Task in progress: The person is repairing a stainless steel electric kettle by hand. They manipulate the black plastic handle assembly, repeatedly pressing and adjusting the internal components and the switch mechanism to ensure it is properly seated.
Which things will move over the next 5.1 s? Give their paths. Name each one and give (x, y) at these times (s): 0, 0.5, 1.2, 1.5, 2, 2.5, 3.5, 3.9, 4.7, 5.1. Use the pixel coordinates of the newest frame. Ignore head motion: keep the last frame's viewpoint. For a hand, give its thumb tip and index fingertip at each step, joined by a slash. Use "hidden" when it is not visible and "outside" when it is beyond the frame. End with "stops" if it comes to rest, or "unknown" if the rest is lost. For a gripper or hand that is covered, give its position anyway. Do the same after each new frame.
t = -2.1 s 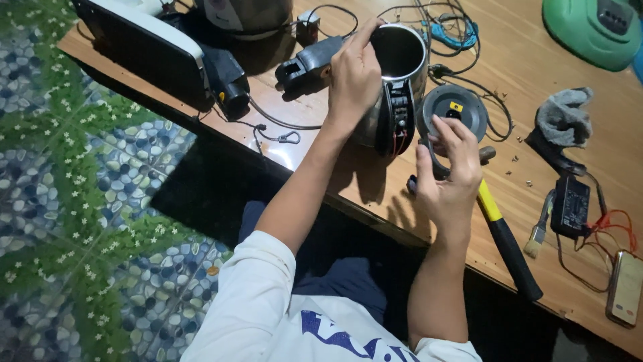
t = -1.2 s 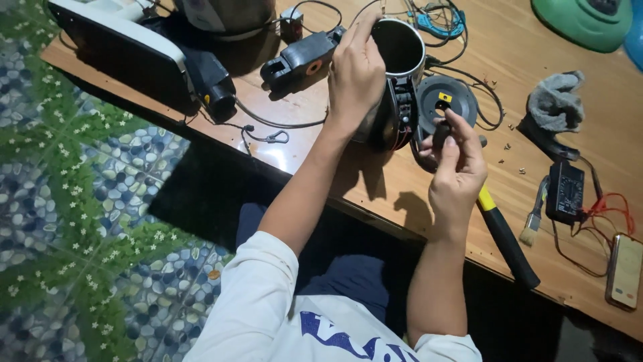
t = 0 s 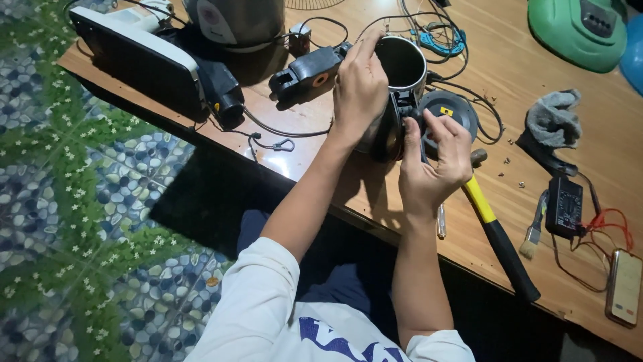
small black plastic switch cap: (415, 118) (411, 119) (406, 111) (406, 108) (409, 106) (409, 119) (450, 140) (444, 138) (410, 133) (410, 135)
right hand: (410, 120)/(426, 111) (404, 118)/(418, 118) (403, 113)/(416, 116) (405, 111)/(419, 121) (407, 108)/(421, 108) (411, 129)/(419, 111) (442, 145)/(451, 128) (435, 147)/(452, 128) (408, 140)/(409, 120) (407, 143)/(411, 123)

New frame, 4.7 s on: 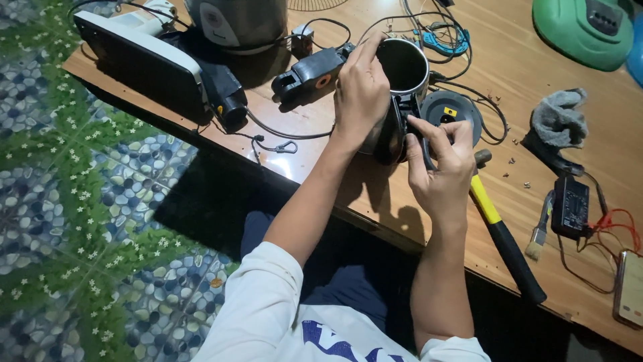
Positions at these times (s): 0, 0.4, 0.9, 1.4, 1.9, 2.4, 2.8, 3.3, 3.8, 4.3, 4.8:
small black plastic switch cap: (413, 131) (413, 133) (410, 123) (411, 123) (412, 122) (414, 122) (414, 123) (430, 123) (456, 127) (455, 133) (440, 140)
right hand: (411, 137)/(412, 117) (410, 141)/(414, 121) (410, 137)/(406, 108) (410, 139)/(410, 111) (409, 138)/(410, 109) (408, 136)/(410, 109) (407, 135)/(412, 108) (418, 140)/(426, 107) (456, 142)/(466, 116) (463, 140)/(464, 124) (445, 147)/(453, 127)

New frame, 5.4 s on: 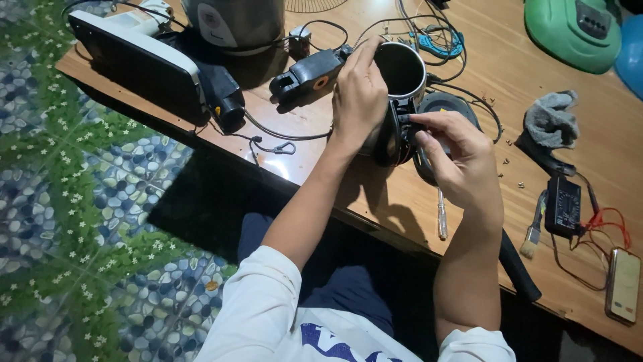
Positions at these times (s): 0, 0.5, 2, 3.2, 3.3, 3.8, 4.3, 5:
right hand: (420, 139)/(414, 121) (418, 134)/(411, 116) (410, 141)/(413, 109) (405, 141)/(409, 114) (406, 139)/(412, 114) (408, 131)/(418, 120) (412, 131)/(422, 128) (413, 137)/(428, 127)

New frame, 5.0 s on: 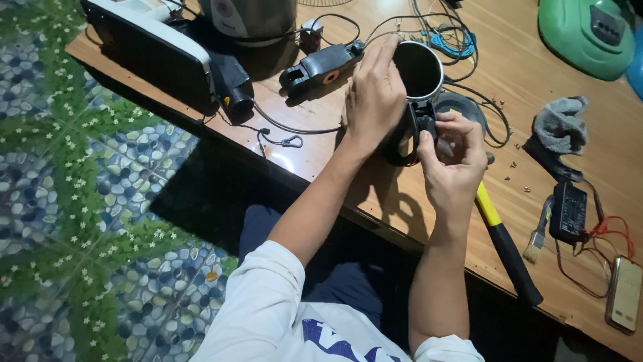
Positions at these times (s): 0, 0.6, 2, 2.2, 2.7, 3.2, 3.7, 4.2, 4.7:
small black plastic switch cap: (426, 124) (432, 121) (422, 129) (467, 140) (439, 153) (452, 137) (448, 133) (444, 132) (450, 129)
left hand: (389, 67)/(395, 35) (414, 121)/(430, 88) (431, 104)/(413, 87) (416, 96)/(414, 86) (414, 102)/(412, 87) (417, 102)/(414, 89) (418, 105)/(416, 94) (413, 104)/(412, 92) (415, 100)/(416, 92)
right hand: (422, 138)/(438, 127) (428, 135)/(442, 112) (422, 137)/(439, 130) (462, 145)/(479, 127) (424, 142)/(432, 104) (424, 130)/(425, 109) (428, 133)/(421, 112) (413, 131)/(419, 122) (416, 131)/(424, 123)

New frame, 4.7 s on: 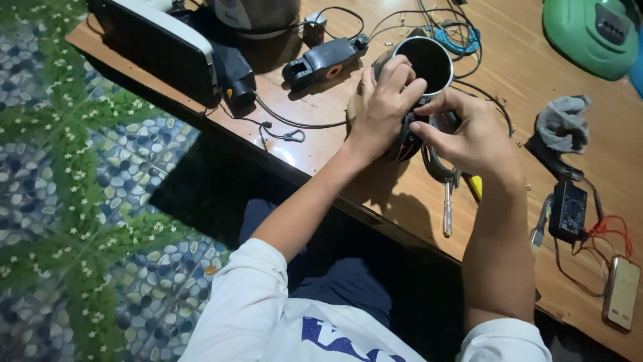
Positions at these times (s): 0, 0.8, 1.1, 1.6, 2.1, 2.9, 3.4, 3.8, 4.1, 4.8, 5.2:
right hand: (418, 129)/(426, 121) (442, 135)/(447, 105) (440, 135)/(453, 98) (421, 133)/(422, 107) (427, 128)/(431, 113) (430, 121)/(431, 109) (421, 122)/(428, 113) (421, 116)/(423, 111) (421, 113)/(426, 112) (417, 135)/(423, 118) (415, 136)/(424, 123)

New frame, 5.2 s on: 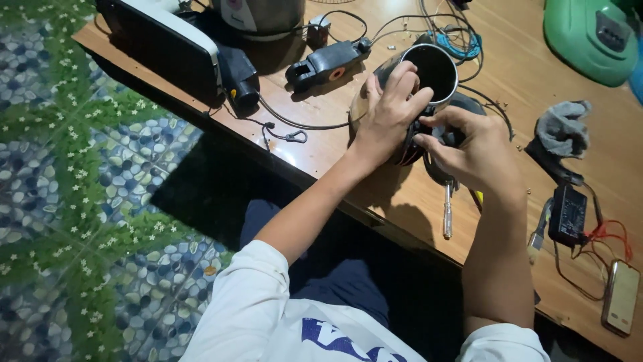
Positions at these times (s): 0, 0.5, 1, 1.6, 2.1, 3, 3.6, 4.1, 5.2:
small black plastic switch cap: (453, 138) (460, 144) (468, 149) (453, 145) (449, 134) (419, 122) stops
left hand: (422, 105)/(422, 99) (421, 101)/(423, 95) (410, 94)/(414, 89) (416, 99)/(417, 93) (426, 101)/(420, 92) (414, 102)/(421, 92) (426, 107)/(422, 96) (418, 104)/(423, 94) (420, 105)/(423, 96)
right hand: (420, 140)/(429, 127) (421, 137)/(428, 121) (439, 146)/(444, 117) (421, 139)/(426, 114) (435, 148)/(452, 117) (415, 131)/(432, 121) (422, 132)/(435, 132) (418, 131)/(432, 114) (423, 131)/(434, 121)

